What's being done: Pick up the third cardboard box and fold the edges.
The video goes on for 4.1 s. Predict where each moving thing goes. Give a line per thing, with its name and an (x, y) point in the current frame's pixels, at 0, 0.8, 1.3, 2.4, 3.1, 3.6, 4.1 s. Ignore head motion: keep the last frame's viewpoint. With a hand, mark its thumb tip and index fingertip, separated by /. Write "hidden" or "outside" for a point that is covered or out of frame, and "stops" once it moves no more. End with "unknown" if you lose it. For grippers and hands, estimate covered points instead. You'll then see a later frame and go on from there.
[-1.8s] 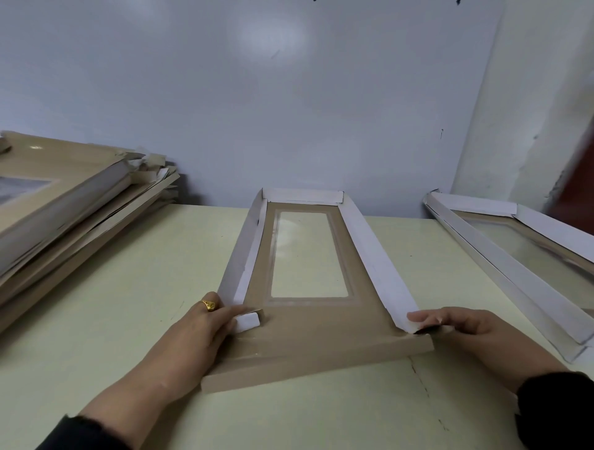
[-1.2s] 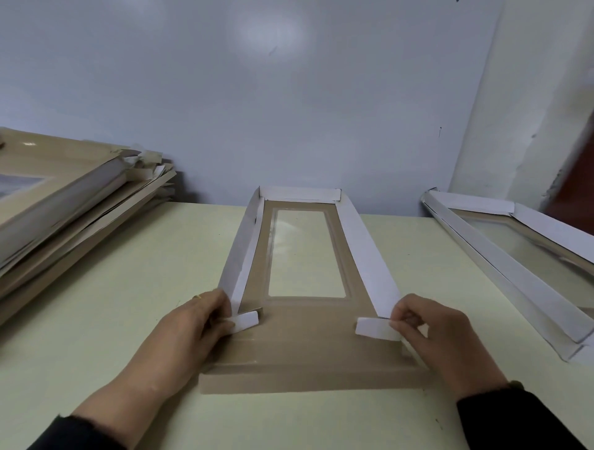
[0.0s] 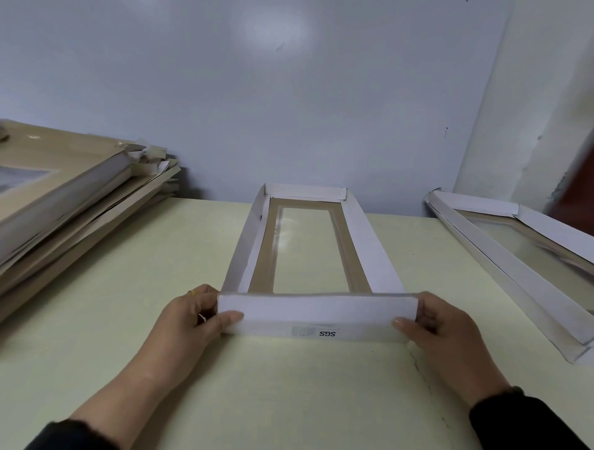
left hand: (236, 309)/(230, 326) (233, 302)/(260, 279) (309, 324)/(305, 325) (309, 324)/(310, 326) (277, 321)/(287, 315) (271, 318)/(241, 330) (322, 329)/(333, 330)
right hand: (390, 321)/(397, 316) (379, 335)/(396, 339) (365, 307)/(348, 322) (357, 351)/(384, 349) (389, 319)/(404, 327) (391, 328)/(408, 333) (304, 368)/(326, 348)

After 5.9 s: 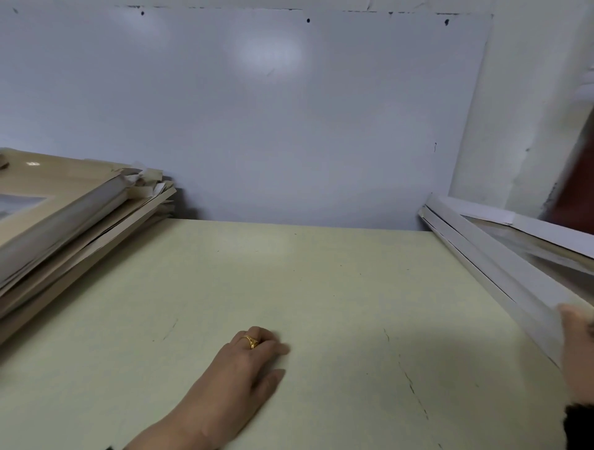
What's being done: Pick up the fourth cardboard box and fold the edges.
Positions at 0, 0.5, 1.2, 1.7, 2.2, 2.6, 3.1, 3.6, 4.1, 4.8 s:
cardboard box lid with window: (11, 206) (11, 206) hidden hidden hidden (290, 283) (290, 283) (290, 291) stops

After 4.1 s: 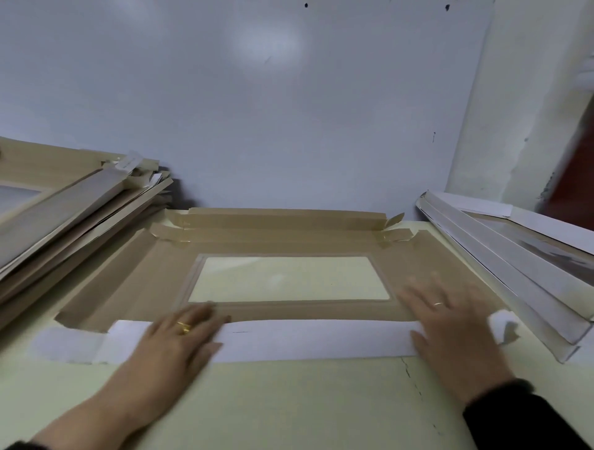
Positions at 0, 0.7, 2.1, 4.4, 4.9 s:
cardboard box lid with window: (289, 278) (288, 279) (288, 287) (297, 297) (246, 346)
left hand: (221, 336)/(231, 309) (211, 371)/(226, 326) (236, 315)/(243, 288) (207, 332)/(240, 302) (184, 315)/(197, 318)
right hand: (414, 343)/(403, 301) (405, 353)/(392, 316) (400, 349)/(356, 316) unknown

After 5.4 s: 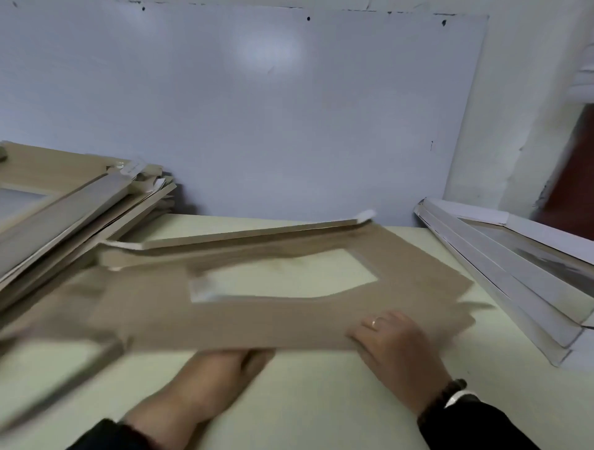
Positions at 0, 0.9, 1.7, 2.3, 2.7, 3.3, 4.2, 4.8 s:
cardboard box lid with window: (283, 276) (299, 272) (282, 281) (283, 281) (284, 281) (290, 287) (295, 290) (295, 290)
left hand: (275, 349)/(279, 335) (191, 364)/(197, 299) (143, 327)/(122, 336) (288, 349)/(296, 309) (232, 362)/(248, 326) (150, 329)/(143, 346) (292, 335)/(293, 297) (173, 313)/(170, 288)
right hand: (371, 367)/(366, 356) (378, 368)/(368, 317) (451, 339)/(485, 353) (330, 352)/(310, 320) (372, 350)/(358, 317) (434, 325)/(453, 342) (309, 342)/(295, 306) (435, 325)/(427, 300)

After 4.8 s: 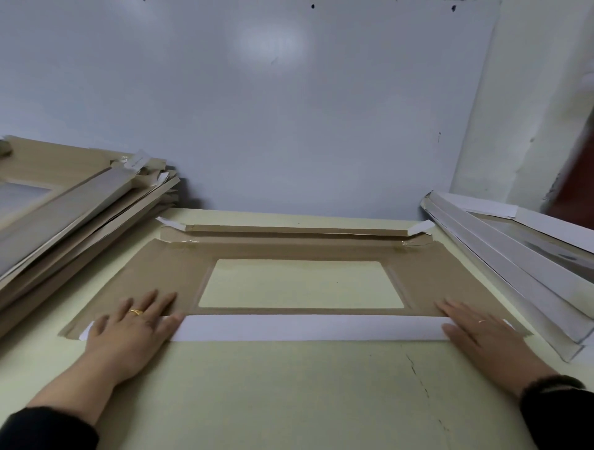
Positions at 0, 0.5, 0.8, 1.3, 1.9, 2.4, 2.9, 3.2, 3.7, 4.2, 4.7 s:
cardboard box lid with window: (300, 284) (286, 279) (275, 278) (304, 269) (280, 264) (283, 263) (290, 262) stops
left hand: (178, 307)/(174, 282) (263, 321)/(241, 298) (265, 333)/(287, 320) (267, 329)/(290, 292) (214, 311)/(232, 278) (303, 402)/(322, 412) (260, 377)/(283, 370) (234, 439)/(219, 439) (234, 345)/(253, 331) (298, 367)/(298, 382) (250, 363)/(261, 341)
right hand: (442, 320)/(434, 295) (390, 334)/(398, 338) (365, 347)/(361, 353) (298, 395)/(297, 352) (329, 423)/(296, 396) (327, 401)/(299, 415) (329, 405)/(309, 406) (351, 435)/(320, 380) (357, 342)/(340, 333) (309, 376)/(300, 321) (344, 370)/(335, 341)

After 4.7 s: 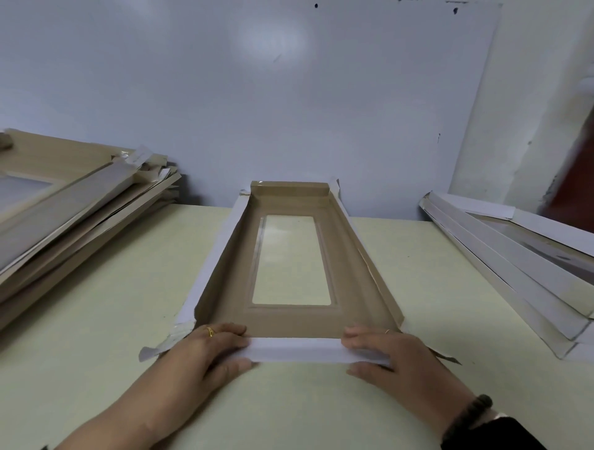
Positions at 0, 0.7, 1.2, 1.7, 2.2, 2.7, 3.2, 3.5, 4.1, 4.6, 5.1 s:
left hand: (252, 355)/(263, 335) (299, 327)/(292, 291) (274, 322)/(274, 317) (279, 360)/(281, 330) (160, 351)/(200, 335) (180, 337)/(198, 333) (215, 329)/(248, 333) (208, 329)/(238, 330) (199, 331)/(242, 325) (198, 337)/(223, 335) (166, 367)/(217, 324)
right hand: (343, 364)/(334, 335) (307, 329)/(305, 295) (344, 331)/(347, 315) (305, 361)/(310, 327) (334, 395)/(334, 392) (318, 405)/(289, 401) (442, 281)/(421, 281) (435, 361)/(393, 349) (393, 332)/(383, 348) (421, 358)/(374, 343) (390, 383)/(371, 344)

